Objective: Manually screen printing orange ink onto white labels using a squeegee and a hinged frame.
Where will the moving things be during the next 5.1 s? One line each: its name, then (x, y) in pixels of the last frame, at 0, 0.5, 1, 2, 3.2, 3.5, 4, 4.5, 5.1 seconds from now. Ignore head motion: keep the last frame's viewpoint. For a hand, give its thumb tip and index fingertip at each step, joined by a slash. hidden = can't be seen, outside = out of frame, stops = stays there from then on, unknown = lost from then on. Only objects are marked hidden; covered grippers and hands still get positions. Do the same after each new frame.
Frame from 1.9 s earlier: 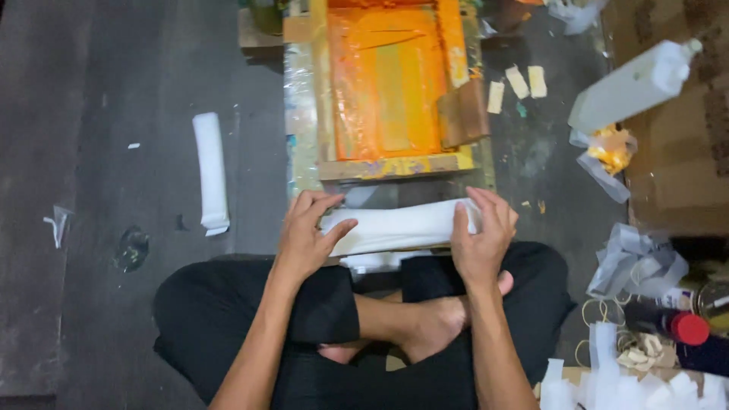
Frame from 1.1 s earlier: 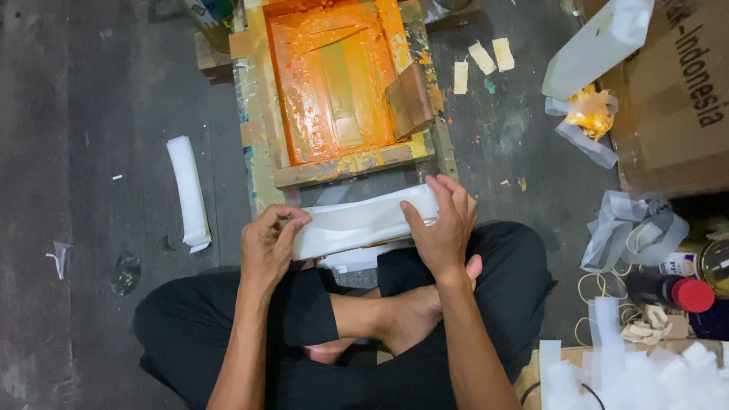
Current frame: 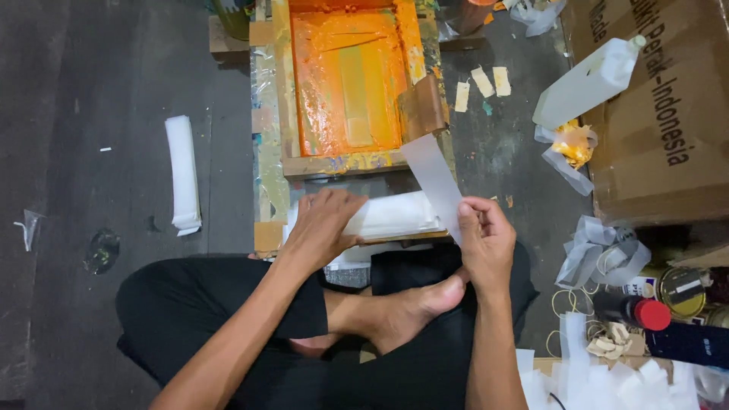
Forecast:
stack of white labels: (367, 216) (374, 228) (369, 227) (362, 237) stops
single white label strip: (436, 186) (457, 188) (448, 191) (395, 175) (357, 118) stops
wooden screen frame with orange ink: (351, 77) (351, 77) (351, 77) (355, 37) outside stops
left hand: (358, 241)/(367, 203) (382, 244)/(385, 216) (391, 241)/(387, 211) (289, 99)/(258, 78) (264, 37)/(237, 22) (265, 37)/(237, 25) (258, 34)/(233, 22) stops
right hand: (463, 208)/(459, 203) (473, 208)/(471, 204) (461, 208)/(458, 206) (412, 185)/(406, 179) (358, 174)/(357, 161) (359, 175)/(357, 160) (357, 174)/(357, 159) (356, 175)/(355, 161) (355, 177)/(352, 163)

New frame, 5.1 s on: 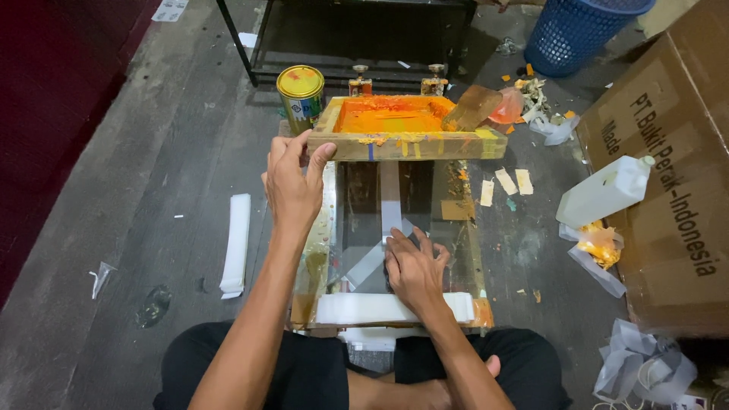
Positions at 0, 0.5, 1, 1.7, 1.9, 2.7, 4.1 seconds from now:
wooden screen frame with orange ink: (401, 121) (401, 120) (401, 121) (401, 122) (400, 123) (393, 181) (390, 173)
wooden squeegee: (472, 109) (472, 109) (472, 109) (472, 109) (472, 109) (472, 109) (390, 158)
left hand: (333, 144)/(313, 134) (334, 145)/(312, 135) (333, 145)/(313, 135) (334, 146)/(312, 136) (334, 150)/(311, 138) (347, 255)/(330, 232) (363, 179)/(371, 174)
right hand: (389, 253)/(387, 242) (387, 255)/(387, 243) (388, 254)/(387, 243) (390, 253)/(390, 240) (398, 247)/(390, 240) (418, 268)/(407, 261) (404, 180)/(402, 173)

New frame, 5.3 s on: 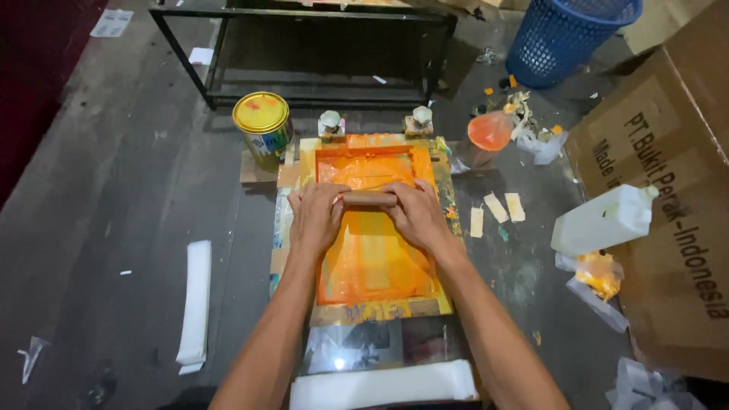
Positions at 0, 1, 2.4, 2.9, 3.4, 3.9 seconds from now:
wooden squeegee: (369, 199) (375, 279) (379, 326) (373, 202) (375, 254) (379, 335)
left hand: (340, 202)/(350, 191) (351, 270)/(353, 265) (351, 306)/(350, 297) (340, 205)/(350, 196) (345, 247)/(352, 239) (350, 312)/(355, 307)
right hand: (389, 205)/(382, 196) (395, 272)/(394, 269) (400, 307)/(401, 304) (393, 202)/(389, 203) (398, 249)/(394, 241) (401, 315)/(401, 312)

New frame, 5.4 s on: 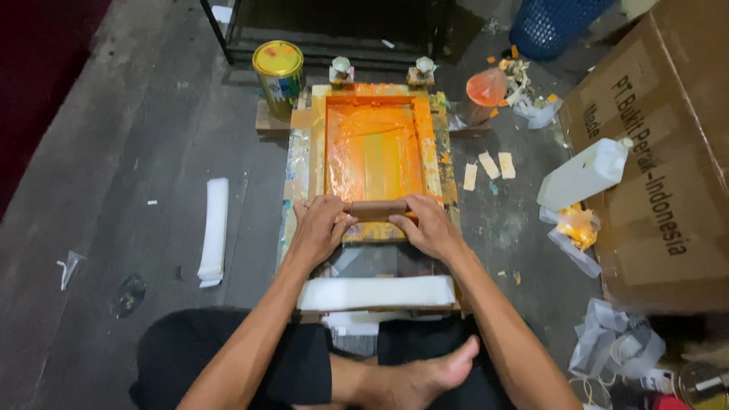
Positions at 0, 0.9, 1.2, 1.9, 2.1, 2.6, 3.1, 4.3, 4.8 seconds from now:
wooden squeegee: (375, 210) (369, 171) (374, 210) (374, 153) (372, 145) (374, 187) (374, 192) (373, 198) (371, 165)
left hand: (351, 219)/(351, 215) (342, 176)/(345, 172) (347, 218)/(349, 214) (348, 158)/(354, 148) (347, 150)/(352, 141) (344, 196)/(345, 192) (347, 201)/(348, 193) (345, 206)/(347, 202) (346, 167)/(352, 165)
right hand: (395, 218)/(395, 213) (390, 173)/(386, 167) (392, 215)/(393, 213) (400, 153)/(392, 147) (394, 147)/(393, 145) (392, 193)/(394, 189) (399, 197)/(397, 189) (395, 200)/(401, 202) (392, 170)/(390, 160)

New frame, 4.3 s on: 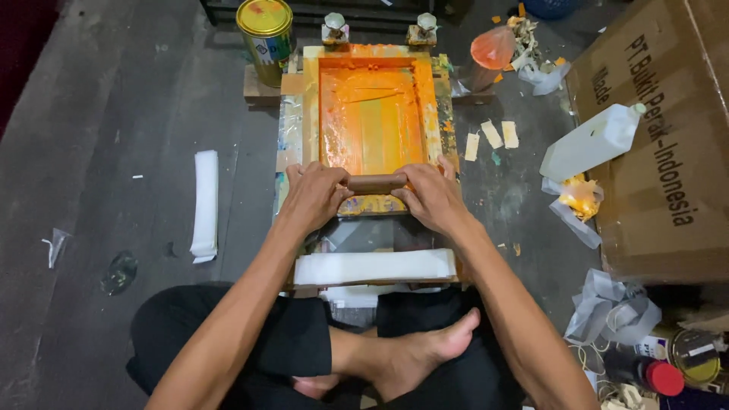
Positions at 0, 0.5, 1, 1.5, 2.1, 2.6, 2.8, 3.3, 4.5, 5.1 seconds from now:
wooden squeegee: (375, 183) (372, 144) (371, 147) (376, 191) (370, 130) (373, 171) (376, 193) (376, 181) (372, 188) (371, 112)
left hand: (345, 193)/(346, 188) (345, 150)/(352, 147) (343, 153)/(346, 150) (346, 199)/(347, 195) (343, 137)/(348, 131) (345, 179)/(346, 175) (344, 201)/(346, 200) (346, 190)/(350, 184) (341, 198)/(341, 196) (344, 118)/(350, 112)
right hand: (398, 186)/(404, 187) (394, 152)/(392, 142) (396, 154)/(397, 145) (403, 194)/(400, 190) (393, 139)/(384, 129) (400, 173)/(396, 170) (401, 196)/(396, 191) (403, 187)/(397, 182) (401, 192)/(402, 189) (393, 117)/(382, 107)

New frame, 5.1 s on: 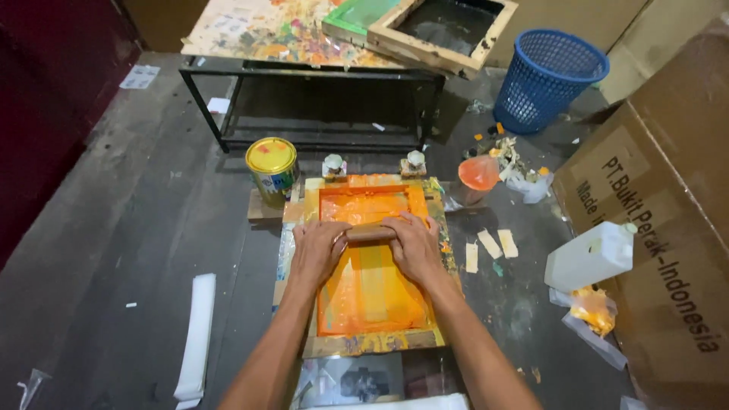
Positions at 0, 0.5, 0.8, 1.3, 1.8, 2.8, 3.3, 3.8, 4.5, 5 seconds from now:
single white label strip: hidden hidden hidden hidden hidden hidden hidden (386, 320) (378, 298) outside
wooden screen frame with orange ink: (369, 261) (369, 261) (369, 261) (369, 261) (369, 261) (369, 261) (383, 281) (382, 270) (383, 247) (377, 279)
wooden squeegee: (370, 235) (372, 332) (375, 352) (369, 244) (371, 310) (445, 312) (457, 341) (413, 313) stops
left hand: (344, 238)/(350, 232) (339, 307)/(341, 311) (343, 321)/(344, 320) (343, 246)/(348, 241) (342, 291)/(347, 293) (354, 308)/(327, 275) (340, 356)/(304, 298) (335, 313)/(290, 261) (320, 253)/(278, 209) (330, 321)/(294, 266)
right hand: (391, 234)/(381, 224) (394, 302)/(391, 307) (397, 317)/(400, 314) (392, 244)/(381, 231) (398, 289)/(389, 283) (444, 280)/(449, 296) (461, 308)/(473, 302) (432, 366)/(428, 357) (388, 352)/(385, 334) (442, 406)/(438, 403)

